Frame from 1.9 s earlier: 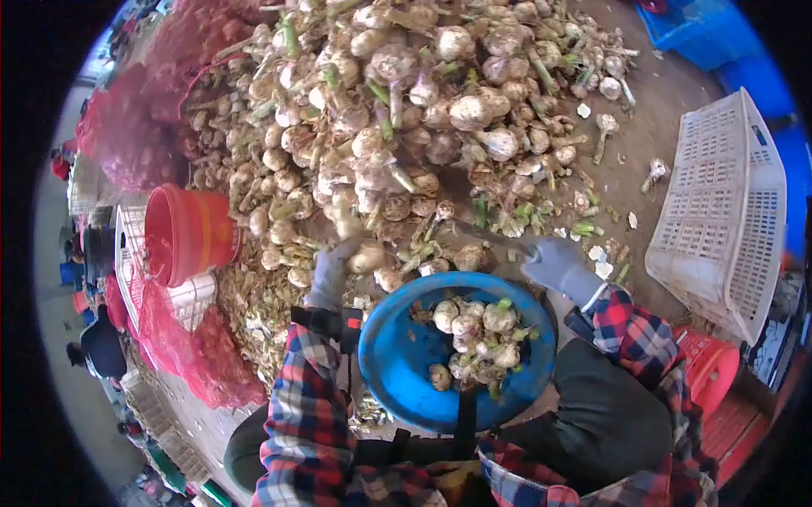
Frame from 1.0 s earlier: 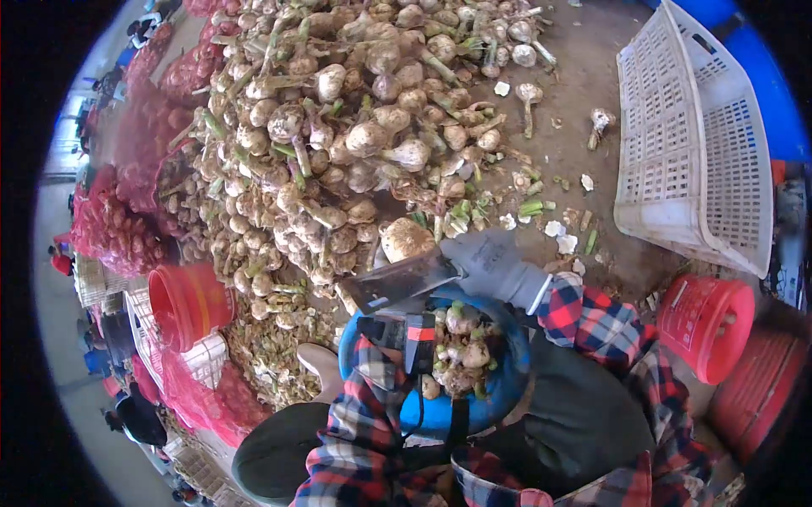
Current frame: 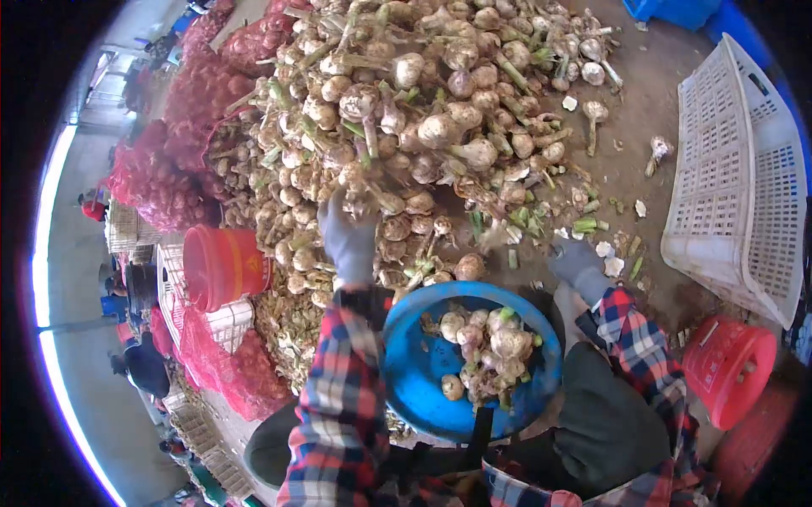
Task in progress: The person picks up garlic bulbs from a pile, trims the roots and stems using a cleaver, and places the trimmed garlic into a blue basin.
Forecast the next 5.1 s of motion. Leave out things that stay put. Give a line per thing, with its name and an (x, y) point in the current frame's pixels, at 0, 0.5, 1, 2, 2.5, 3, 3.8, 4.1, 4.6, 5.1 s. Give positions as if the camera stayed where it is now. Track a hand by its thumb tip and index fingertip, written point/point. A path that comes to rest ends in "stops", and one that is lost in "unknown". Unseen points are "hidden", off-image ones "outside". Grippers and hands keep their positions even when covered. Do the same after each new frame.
metal cleaver: (518, 236) (515, 229) (553, 233) (554, 236) (539, 246) (471, 253) (465, 257) (509, 247) (585, 177) (567, 234)
garlic bulb: (358, 203) (388, 221) (459, 268) (467, 305) hidden hidden hidden hidden hidden hidden
garlic bulb: hidden hidden hidden hidden (447, 227) (438, 212) (473, 240) (476, 261) (546, 238) (504, 334)
left hand: (370, 204)/(340, 190) (361, 223)/(375, 211) (449, 246)/(459, 246) (492, 298)/(485, 285) (441, 261)/(460, 244) (447, 242)/(452, 227) (465, 253)/(476, 245) (487, 281)/(482, 267) (501, 236)/(490, 213) (515, 326)/(518, 306)
right hand: (551, 259)/(555, 246) (544, 255)/(546, 244) (568, 257)/(573, 249) (580, 259)/(580, 247) (559, 264)/(562, 253) (513, 268)/(513, 253) (516, 268)/(515, 256) (539, 257)/(538, 248) (558, 222)/(549, 221) (580, 255)/(581, 249)

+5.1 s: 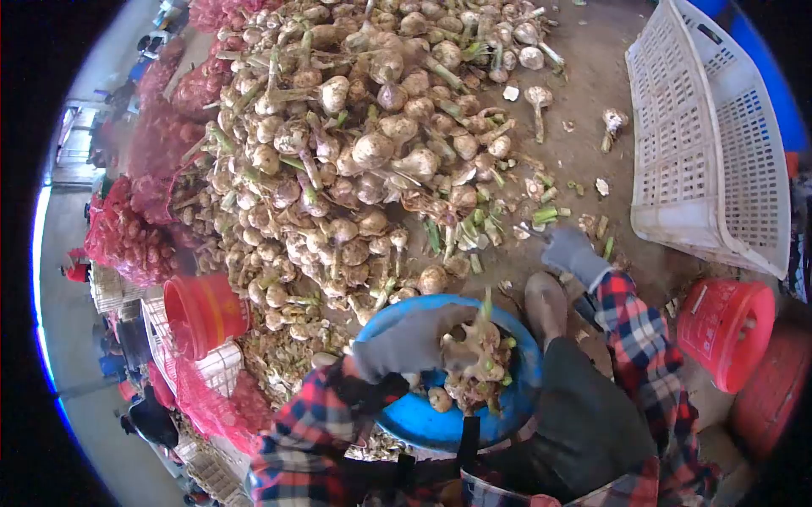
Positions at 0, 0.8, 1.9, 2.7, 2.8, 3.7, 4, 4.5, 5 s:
metal cleaver: (525, 228) (435, 238) (543, 231) (490, 222) (475, 217) (502, 220) (435, 272) (445, 271) (488, 228)
garlic bulb: hidden (444, 285) (448, 316) hidden hidden hidden hidden hidden hidden
garlic bulb: hidden hidden hidden (467, 223) (451, 222) (443, 250) (436, 241) (441, 243) (435, 266)
left hand: (470, 339)/(474, 316) (439, 271)/(447, 262) (432, 295)/(453, 289) (473, 251)/(468, 238) (464, 248)/(456, 229) (468, 280)/(472, 278) (465, 285)/(468, 274) (462, 273)/(479, 279) (470, 294)/(472, 291)
right hand: (542, 248)/(543, 241) (485, 254)/(485, 242) (555, 249)/(556, 238) (500, 263)/(511, 254) (493, 259)/(501, 251) (535, 242)/(537, 235) (497, 272)/(497, 260) (508, 270)/(508, 256) (522, 259)/(522, 246)

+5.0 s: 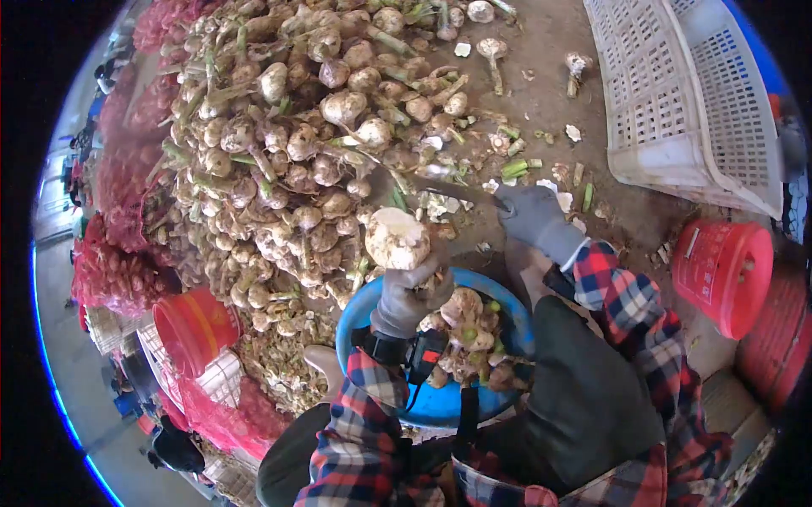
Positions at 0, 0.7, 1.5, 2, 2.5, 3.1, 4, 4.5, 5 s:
metal cleaver: (450, 190) (448, 193) (486, 190) (459, 195) (427, 203) (474, 207) (439, 203) (361, 243) (455, 200)
garlic bulb: hidden (426, 178) (424, 192) (398, 232) (403, 244) (440, 294) hidden hidden hidden
garlic bulb: hidden hidden hidden hidden hidden hidden (398, 202) (381, 210) (391, 258)
left hand: (437, 264)/(440, 259) (451, 245)/(455, 234) (422, 198)/(424, 182) (418, 235)/(413, 216) (412, 247)/(407, 234) (366, 247)/(346, 256) (395, 240)/(390, 218) (391, 250)/(395, 234) (415, 254)/(415, 248)
right hand: (492, 218)/(490, 204) (487, 216)/(482, 201) (504, 206)/(508, 197) (496, 221)/(496, 207) (477, 224)/(476, 216) (500, 231)/(501, 210) (463, 240)/(471, 239) (417, 238)/(422, 224) (488, 216)/(491, 205)

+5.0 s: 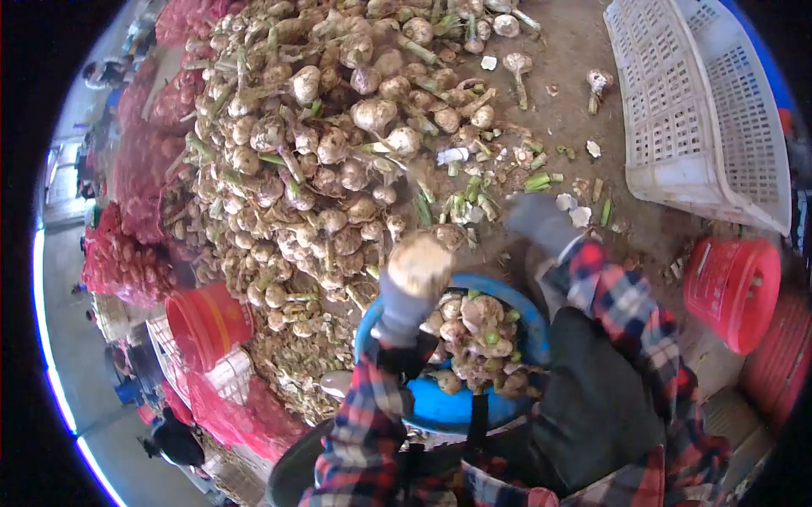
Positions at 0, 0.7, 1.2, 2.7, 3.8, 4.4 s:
metal cleaver: (480, 210) (430, 169) (468, 228) (352, 289) (444, 154) (484, 208)
garlic bulb: (420, 264) (428, 275) (416, 318) (437, 362) hidden hidden
garlic bulb: hidden hidden hidden (373, 253) (426, 237) (462, 356)
left hand: (446, 261)/(445, 255) (395, 245)/(442, 222) (424, 289)/(432, 269) (383, 287)/(381, 274) (393, 266)/(363, 249) (384, 302)/(379, 284)
right hand: (511, 227)/(514, 217) (447, 244)/(438, 239) (486, 237)/(489, 229) (399, 281)/(400, 268) (437, 226)/(430, 218) (505, 229)/(507, 217)

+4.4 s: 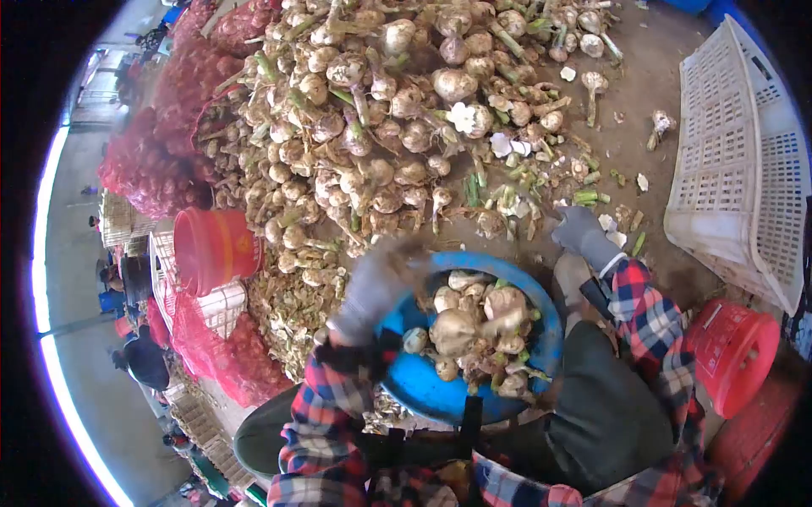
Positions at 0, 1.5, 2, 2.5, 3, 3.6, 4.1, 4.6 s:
metal cleaver: (533, 205) (453, 244) (526, 150) (527, 209) (491, 217) (503, 224) (419, 287) (486, 216)
garlic bulb: hidden (450, 227) (515, 225) (473, 309) hidden hidden hidden hidden
small garlic bulb: hidden hidden hidden hidden (419, 309) (417, 342) (419, 330) (422, 317)
left hand: (427, 263)/(425, 244) (472, 271)/(466, 253) (495, 243)/(486, 196) (489, 294)/(496, 278) (426, 335)/(424, 295) (422, 345)/(420, 338) (419, 278)/(432, 268) (412, 290)/(410, 274)
right hand: (548, 231)/(552, 221) (501, 250)/(498, 234) (520, 202)/(505, 208) (554, 225)/(557, 219) (532, 253)/(530, 236) (538, 253)/(539, 239) (478, 272)/(476, 255) (505, 264)/(517, 252)

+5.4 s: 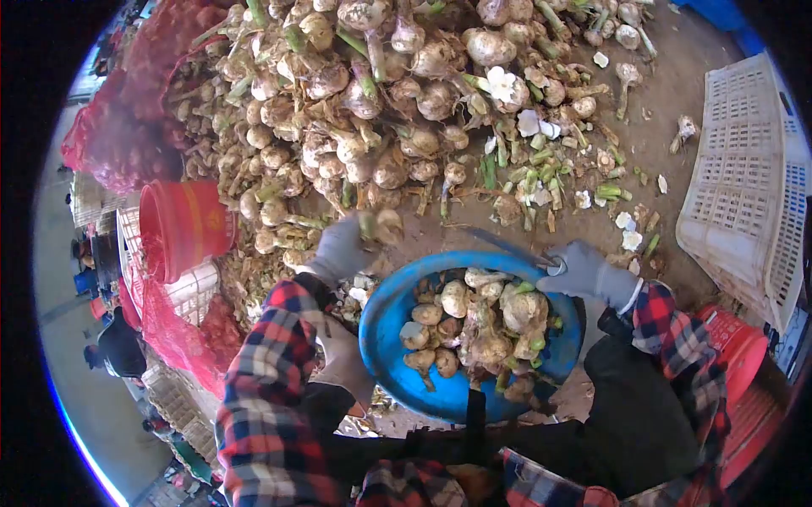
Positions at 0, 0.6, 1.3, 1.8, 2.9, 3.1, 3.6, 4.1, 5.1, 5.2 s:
metal cleaver: (507, 247) (547, 172) (558, 185) (515, 226) (599, 210) (578, 207) (533, 186) (568, 202) (549, 192) (545, 196)
garlic bulb: (384, 226) (512, 148) (492, 214) (476, 195) (487, 327) (548, 369) stops
garlic bulb: hidden hidden (515, 166) (515, 166) (515, 166) (515, 166) (523, 228) (506, 224) (493, 315) (493, 315)
left hand: (382, 255)/(381, 217) (517, 175)/(517, 155) (543, 246)/(544, 212) (514, 254)/(519, 235) (548, 346)/(561, 302) (496, 175)/(488, 139) (525, 217)/(533, 217) (546, 247)/(531, 216) (392, 188)/(384, 184) (342, 144)/(332, 152)
right hand: (541, 287)/(552, 272) (549, 209)/(558, 202) (589, 220)/(583, 209) (565, 252)/(567, 233) (603, 237)/(602, 222) (586, 236)/(591, 216) (575, 229)/(571, 206) (589, 224)/(593, 222) (580, 232)/(583, 215) (572, 230)/(577, 214)

